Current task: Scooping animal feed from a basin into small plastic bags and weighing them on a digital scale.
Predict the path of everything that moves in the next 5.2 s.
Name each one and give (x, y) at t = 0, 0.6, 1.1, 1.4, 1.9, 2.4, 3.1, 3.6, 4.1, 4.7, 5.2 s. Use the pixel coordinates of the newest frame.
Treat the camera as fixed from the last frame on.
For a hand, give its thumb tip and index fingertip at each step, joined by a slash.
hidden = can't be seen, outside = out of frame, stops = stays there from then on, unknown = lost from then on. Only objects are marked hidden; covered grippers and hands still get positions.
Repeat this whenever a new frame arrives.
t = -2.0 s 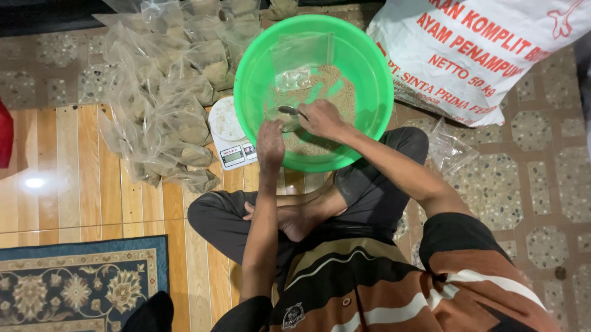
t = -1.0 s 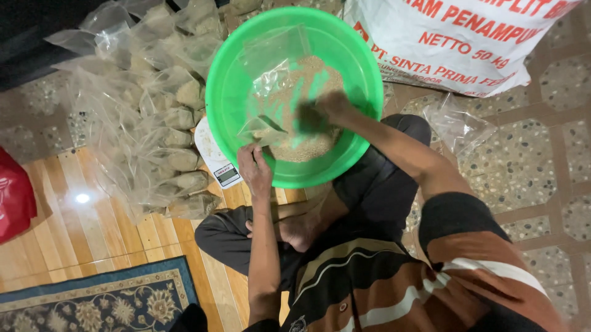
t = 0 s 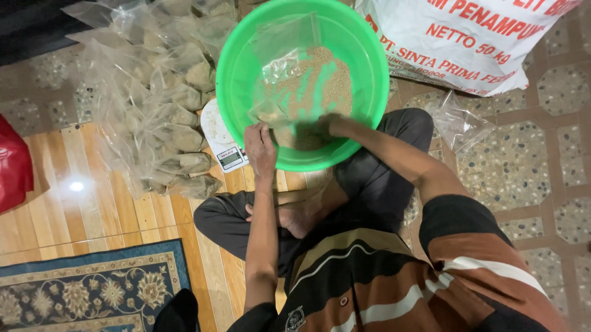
metal spoon: (319, 131) (321, 137) (313, 113) (302, 103) (293, 100) (306, 100) (308, 133) (329, 124) (324, 130) (306, 108) (287, 99)
right hand: (325, 130)/(327, 130) (325, 139)/(323, 141) (313, 114)/(311, 116) (301, 104)/(300, 104) (297, 103)/(298, 107) (311, 104)/(315, 107) (316, 128)/(317, 126) (334, 118)/(337, 120) (333, 134)/(331, 139) (315, 106)/(308, 112) (295, 100)/(298, 100)

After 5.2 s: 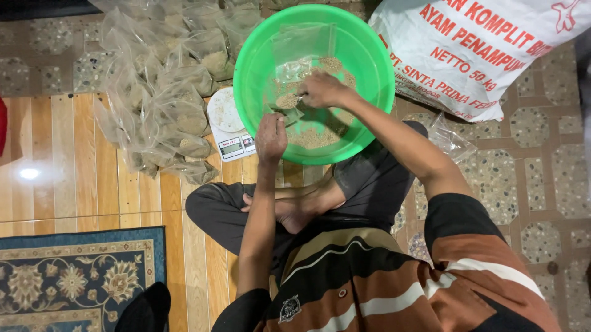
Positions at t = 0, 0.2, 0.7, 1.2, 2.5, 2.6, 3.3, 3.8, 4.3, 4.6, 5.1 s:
metal spoon: (296, 98) (290, 101) (329, 98) (316, 126) (319, 123) (318, 116) (288, 106) (346, 92) (341, 97) (318, 112) (300, 135)
left hand: (282, 118)/(283, 117) (281, 117)/(282, 116) (279, 118)/(280, 115) (276, 119)/(281, 116) (267, 120)/(261, 99) (268, 120)/(260, 99) (272, 122)/(261, 99) (272, 120)/(271, 102) (273, 117)/(267, 108) (278, 114)/(277, 108) (269, 108)/(267, 107)
right hand: (304, 99)/(306, 100) (301, 105)/(304, 102) (332, 102)/(339, 96) (321, 124)/(323, 126) (323, 119)/(325, 124) (325, 114)/(329, 119) (304, 111)/(300, 110) (357, 97)/(357, 96) (351, 92)/(351, 97) (325, 113)/(324, 115) (301, 124)/(306, 132)

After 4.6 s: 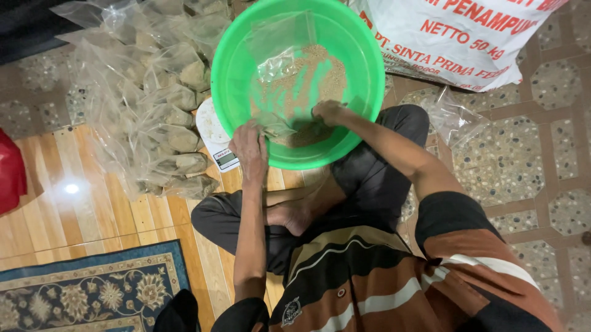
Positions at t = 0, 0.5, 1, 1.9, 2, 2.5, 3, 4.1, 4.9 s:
metal spoon: (315, 115) (298, 142) (302, 136) (290, 130) (284, 126) (223, 110) (219, 106) (248, 149) (246, 137)
small clear bag of feed: (273, 127) (266, 124) (210, 113) (198, 123) (197, 123) (202, 126) (203, 127) (200, 122) (200, 122)
bunch of empty clear plastic bags: (280, 48) (280, 48) (280, 48) (280, 48) (280, 48) (280, 48) (280, 48) (278, 58) (291, 72)
left hand: (264, 133)/(263, 127) (254, 129)/(253, 128) (176, 115)/(181, 116) (198, 142)/(195, 132) (192, 145)/(189, 131) (193, 142)/(194, 133) (194, 141)/(195, 134) (246, 145)/(251, 146) (241, 138)/(247, 137)
right hand: (322, 116)/(321, 117) (297, 132)/(304, 139) (309, 138)/(309, 141) (295, 132)/(294, 133) (287, 128)/(287, 128) (229, 115)/(227, 107) (225, 113)/(221, 111) (277, 63)/(274, 42) (283, 68)/(282, 48)

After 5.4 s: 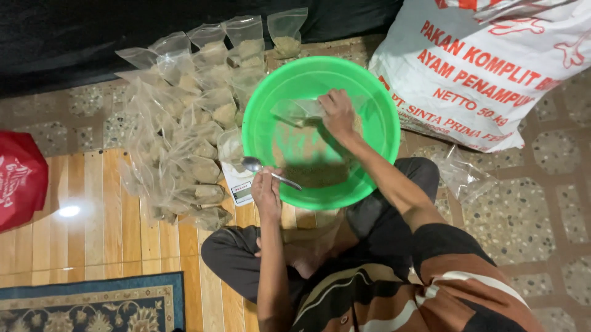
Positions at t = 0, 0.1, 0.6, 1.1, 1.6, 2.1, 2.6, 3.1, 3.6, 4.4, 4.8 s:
green plastic basin: (320, 133) (320, 133) (320, 133) (320, 133) (320, 133) (320, 133) (310, 124) (317, 116) (318, 122) (339, 118) (337, 116)
metal spoon: (269, 172) (267, 173) (264, 177) (255, 184) (274, 174) (306, 158) (350, 138) (361, 135) (359, 139) (371, 136) (374, 130)
bunch of empty clear plastic bags: (309, 111) (316, 109) (320, 131) (413, 110) (441, 165) (438, 173) stops
left hand: (264, 169)/(269, 169) (264, 170)/(269, 171) (260, 177)/(264, 176) (253, 182)/(256, 180) (271, 172)/(276, 168) (295, 168)/(287, 168) (308, 183)/(297, 185) (293, 178)/(279, 174) (290, 181)/(277, 174) (317, 188)/(320, 178) (318, 187)/(320, 182)
right hand: (323, 101)/(320, 102) (335, 102)/(330, 102) (341, 122)/(343, 122) (423, 106)/(436, 108) (449, 146)/(482, 132) (322, 170)/(318, 170) (360, 156)/(353, 158) (369, 154)/(362, 154) (367, 156)/(361, 157) (382, 157)/(373, 157) (385, 151)/(376, 150)

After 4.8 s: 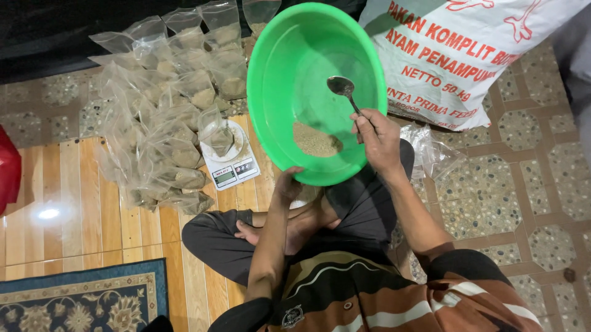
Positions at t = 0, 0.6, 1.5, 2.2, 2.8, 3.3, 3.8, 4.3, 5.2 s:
green plastic basin: (317, 94) (312, 92) (308, 101) (299, 107) stops
metal spoon: (350, 98) (346, 98) (315, 119) (309, 121) (292, 130) (281, 149) (277, 138) (248, 116) (223, 122)
small clear bag of feed: (217, 135) (217, 135) (217, 135) (217, 135) (217, 135) (205, 119) (207, 127) (207, 123) (212, 126)
left hand: (300, 167)/(303, 164) (274, 153)/(262, 147) (277, 160)/(269, 157) (265, 154)/(258, 162) (193, 120)/(183, 121) (204, 122)/(200, 116) (201, 130)/(201, 122) (204, 131)/(207, 124) (209, 136)/(203, 121)
right hand: (361, 117)/(352, 118) (357, 120)/(349, 120) (326, 130)/(323, 127) (319, 126)/(321, 129) (301, 136)/(303, 138) (285, 150)/(284, 154) (283, 140)/(283, 142) (253, 118)/(254, 123) (234, 131)/(244, 133)

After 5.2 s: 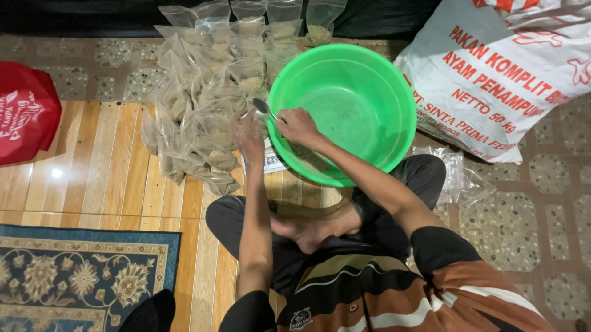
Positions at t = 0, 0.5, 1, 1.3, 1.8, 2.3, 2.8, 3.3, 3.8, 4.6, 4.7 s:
metal spoon: (270, 113) (323, 136) (311, 151) (307, 146) (308, 132) (290, 102) (276, 103) (275, 99) (337, 141) (315, 153) (316, 152)
left hand: (254, 122)/(253, 107) (267, 143)/(253, 134) (288, 142)/(276, 133) (285, 145)/(273, 135) stops
right hand: (278, 123)/(285, 127) (330, 139)/(330, 148) (311, 154)/(310, 158) (314, 151)/(311, 154) (315, 137)/(312, 139) (297, 107)/(295, 109) (280, 108)/(281, 113) (282, 112)/(287, 113) (346, 145)/(348, 150) (320, 156)/(317, 159) (320, 154)/(319, 157)

